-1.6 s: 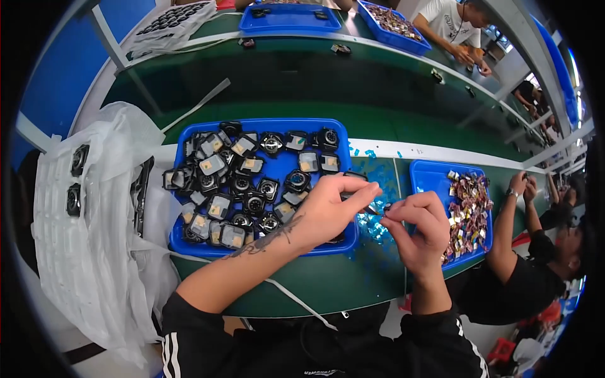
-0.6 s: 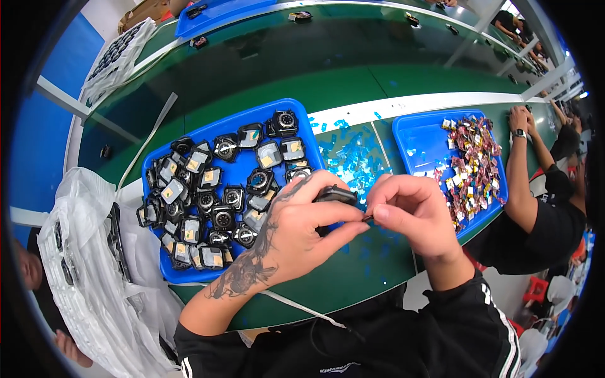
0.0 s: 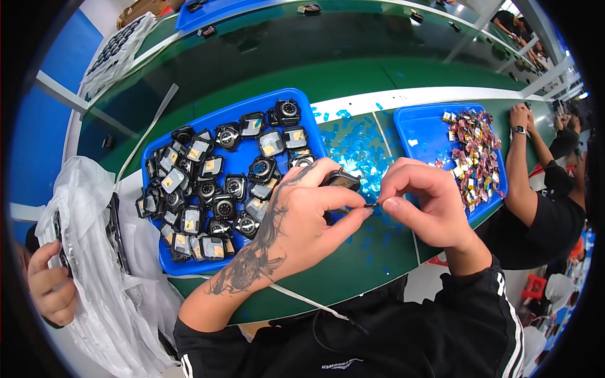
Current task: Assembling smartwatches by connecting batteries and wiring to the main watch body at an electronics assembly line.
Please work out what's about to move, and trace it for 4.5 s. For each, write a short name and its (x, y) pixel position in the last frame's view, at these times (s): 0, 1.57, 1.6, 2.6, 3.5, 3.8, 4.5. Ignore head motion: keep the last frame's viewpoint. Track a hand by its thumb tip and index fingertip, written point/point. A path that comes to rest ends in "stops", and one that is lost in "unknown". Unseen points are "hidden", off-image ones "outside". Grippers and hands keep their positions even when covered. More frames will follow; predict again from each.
black smartwatch body: (342, 180) (331, 152) (332, 153) (356, 160) (348, 155) (353, 158) (359, 179)
red circuit board with battery: (371, 205) (364, 190) (364, 191) (359, 185) (363, 181) (367, 182) (366, 188)
left hand: (355, 214)/(356, 203) (337, 172)/(330, 122) (338, 171)/(327, 120) (354, 184)/(353, 146) (340, 172)/(333, 131) (340, 187)/(355, 155) (363, 200)/(365, 182)
right hand: (386, 202)/(383, 200) (387, 173)/(381, 167) (386, 175)/(379, 168) (366, 176)/(365, 169) (371, 180)/(383, 146) (376, 182)/(377, 166) (372, 196)/(384, 167)

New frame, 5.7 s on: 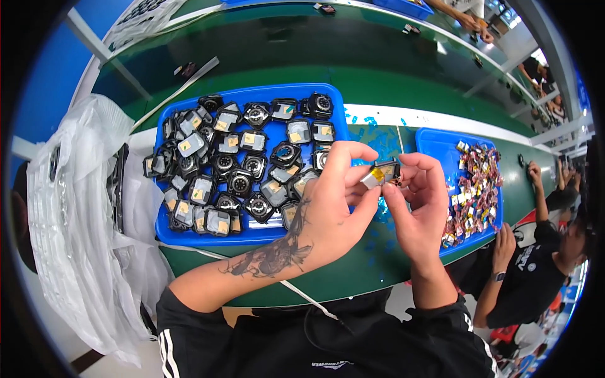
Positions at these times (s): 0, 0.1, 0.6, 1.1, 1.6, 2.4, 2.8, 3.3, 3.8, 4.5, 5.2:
black smartwatch body: (386, 172) (389, 172) (377, 81) (467, 93) stops
red circuit board with battery: (386, 178) (385, 178) (372, 83) (466, 92) stops
black smartwatch body: (285, 154) (285, 154) (285, 154) (311, 153) (369, 188) (373, 177) (376, 182) (374, 178) (363, 185) (384, 184) (385, 197)
red circuit board with battery: hidden hidden hidden hidden hidden hidden hidden (457, 180) (474, 171) (403, 194) (403, 206)
left hand: (376, 193)/(368, 157) (376, 190)/(368, 157) (284, 134)/(283, 116) (313, 158)/(314, 145) (356, 170)/(365, 160) (380, 201)/(389, 185) (382, 205)/(391, 195) (381, 199)/(391, 189) (371, 198)/(378, 189) (392, 196)/(397, 189) (403, 204)/(407, 203)
right hand: (383, 186)/(402, 158) (384, 185)/(400, 157) (383, 90)/(388, 73) (361, 135)/(359, 123) (402, 180)/(396, 156) (477, 176)/(475, 164) (485, 180)/(488, 173) (454, 186)/(457, 178) (472, 176)/(475, 170) (402, 190)/(413, 185) (408, 201)/(406, 187)

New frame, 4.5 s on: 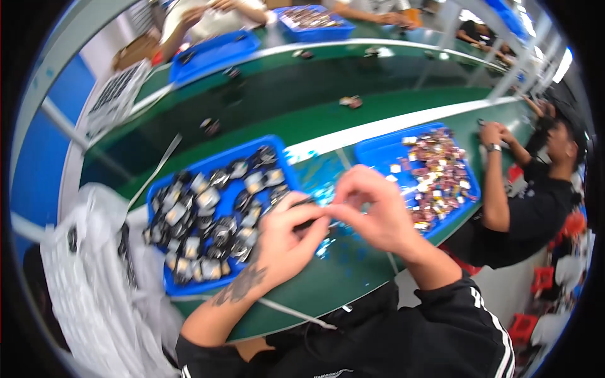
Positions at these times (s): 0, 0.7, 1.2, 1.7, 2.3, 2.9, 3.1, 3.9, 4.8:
black smartwatch body: (302, 214) (309, 224) (289, 203) (309, 201) (317, 201) (320, 202) (322, 207) (294, 191) (307, 203)
red circuit board with battery: (327, 215) (325, 226) (336, 207) (311, 223) (316, 223) (316, 223) (315, 222) (314, 208) (308, 210)
left hand: (321, 221)/(324, 213) (333, 224)/(340, 221) (288, 212)/(285, 183) (315, 217)/(315, 183) (318, 220)/(322, 187) (315, 219)/(319, 187) (310, 223)/(313, 196) (311, 213)/(313, 192) (318, 217)/(320, 190)
right hand: (325, 212)/(334, 204) (337, 220)/(330, 209) (341, 219)/(343, 207) (326, 212)/(326, 205) (330, 211)/(330, 206) (329, 214)/(336, 208) (323, 214)/(329, 191) (336, 202)/(332, 194) (324, 208)/(332, 188)

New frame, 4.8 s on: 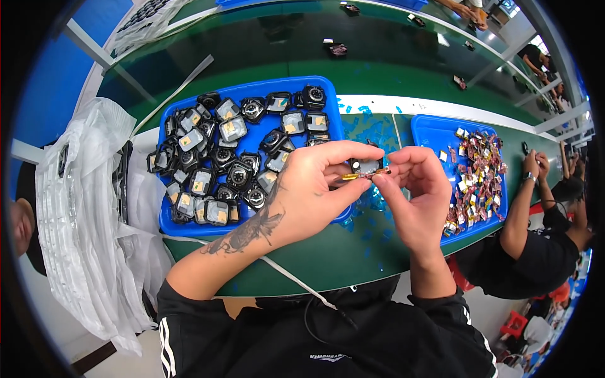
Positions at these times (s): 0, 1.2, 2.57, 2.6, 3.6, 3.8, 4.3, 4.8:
black smartwatch body: (367, 166) (402, 72) stops
red circuit board with battery: (367, 175) (399, 72) stops
black smartwatch body: (233, 129) hidden (360, 150) (359, 157) (359, 167) (365, 172) (360, 171) (346, 170)
red circuit board with battery: hidden hidden (401, 187) (391, 188) (382, 195) (384, 200) (381, 196) (372, 186)
left hand: (368, 185)/(379, 156) (276, 124)/(274, 105) (351, 169)/(359, 142) (359, 177)/(370, 156) (368, 200)/(369, 190) (367, 201)/(374, 189) (364, 198)/(373, 190) (367, 184)/(369, 177)
right hand: (375, 176)/(391, 158) (367, 64)/(373, 54) (437, 180)/(434, 177) (427, 185)/(424, 181) (394, 193)/(389, 194) (393, 196)/(393, 198) (393, 182)/(386, 166) (382, 181)/(382, 163)

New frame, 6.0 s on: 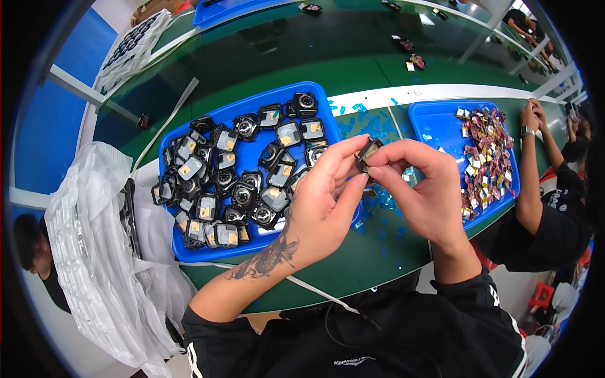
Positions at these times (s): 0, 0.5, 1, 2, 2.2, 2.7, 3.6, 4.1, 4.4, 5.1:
black smartwatch body: (370, 154) (372, 155) (357, 146) (367, 176) (363, 175) (364, 173) (357, 176) (263, 188) (335, 56) (366, 58)
red circuit board with battery: (370, 185) (372, 186) (377, 170) (379, 194) (371, 185) (368, 184) (361, 191) (272, 203) (320, 62) (362, 56)
black smartwatch body: (271, 156) (271, 156) (271, 156) (271, 156) (271, 156) (271, 156) (271, 156) (271, 156) (277, 155) (292, 151)
left hand: (365, 180)/(365, 139) (365, 182)/(367, 138) (357, 169)/(350, 124) (366, 192)/(373, 177) (368, 191)/(377, 157) (372, 191)/(379, 154) (373, 188)/(372, 162) (354, 156)/(346, 114) (289, 162)/(271, 145) (276, 146)/(291, 141)
right hand: (377, 168)/(376, 160) (375, 171)/(381, 167) (391, 182)/(401, 162) (388, 187)/(395, 173) (382, 179)/(398, 158) (389, 180)/(409, 158) (384, 178)/(393, 146) (378, 157)/(382, 116) (355, 64)/(360, 48) (458, 148)/(459, 143)

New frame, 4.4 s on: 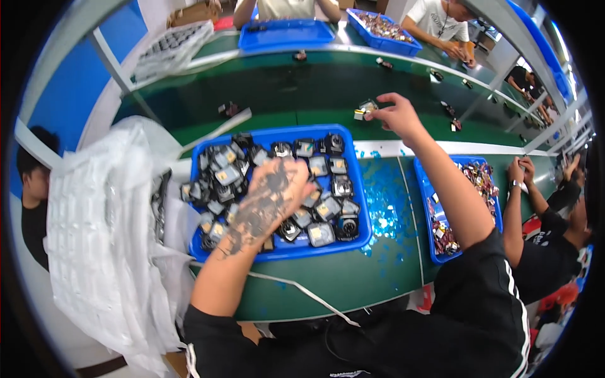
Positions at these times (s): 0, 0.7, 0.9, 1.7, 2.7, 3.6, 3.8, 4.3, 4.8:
black smartwatch body: (369, 110) (397, 117) stops
red circuit board with battery: (366, 113) (394, 115) stops
black smartwatch body: (306, 179) (323, 177) (332, 179) (379, 198) (378, 191) (388, 193) (393, 198) (388, 184) (386, 196)
red circuit board with battery: hidden hidden hidden (392, 215) (398, 207) (387, 216) (387, 220) (394, 204) (395, 207)
left hand: (312, 188)/(298, 171) (309, 171)/(321, 169) (321, 176)/(334, 166) (391, 226)/(391, 214) (379, 205)/(384, 181) (378, 214)/(385, 176) (376, 215)/(387, 181) (378, 204)/(389, 190) (370, 211)/(386, 200)
right hand: (374, 117)/(379, 103) (448, 194)/(449, 190) (433, 222)/(436, 213) (399, 209)/(405, 206) (402, 206)/(404, 199) (387, 202)/(400, 198) (391, 205)/(408, 203) (402, 211)/(404, 192) (399, 209)/(399, 198)

